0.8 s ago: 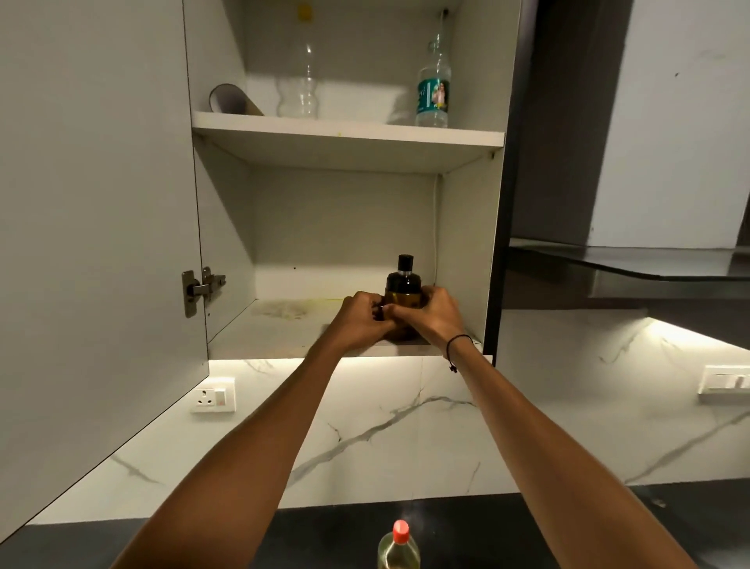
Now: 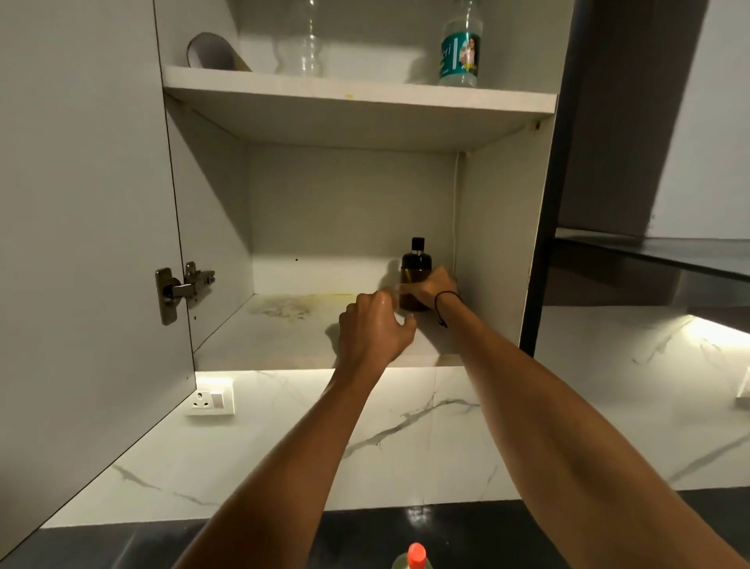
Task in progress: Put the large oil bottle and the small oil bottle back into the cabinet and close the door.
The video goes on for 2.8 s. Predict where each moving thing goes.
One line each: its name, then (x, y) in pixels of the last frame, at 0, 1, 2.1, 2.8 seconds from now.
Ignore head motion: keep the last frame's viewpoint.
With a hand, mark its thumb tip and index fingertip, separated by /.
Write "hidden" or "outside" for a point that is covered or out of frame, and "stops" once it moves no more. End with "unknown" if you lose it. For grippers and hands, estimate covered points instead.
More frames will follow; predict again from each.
small dark oil bottle with black cap: (416, 276) (419, 294) stops
large oil bottle with red cap: (414, 562) outside (403, 493) (349, 249)
left hand: (409, 311)/(391, 304) outside (424, 546)/(390, 481) (370, 288)/(319, 248)
right hand: (398, 290)/(421, 284) outside/(432, 546) (370, 481)/(418, 426) (307, 205)/(363, 187)

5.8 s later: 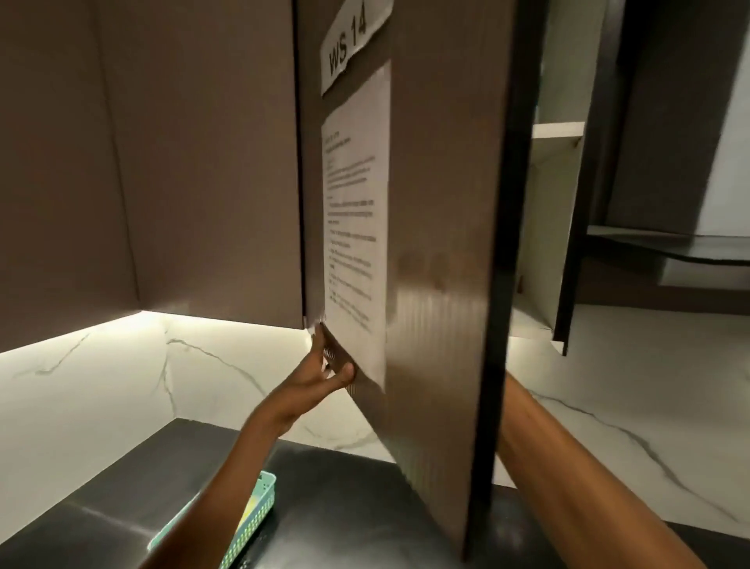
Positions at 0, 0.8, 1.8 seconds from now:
brown cabinet door with white inner side: (410, 235) (443, 192) (423, 188)
left hand: (360, 361)/(332, 316) (440, 331)/(352, 315) (446, 319)/(381, 270)
right hand: (423, 323)/(389, 294) (574, 295)/(583, 295) (557, 290)/(577, 299)

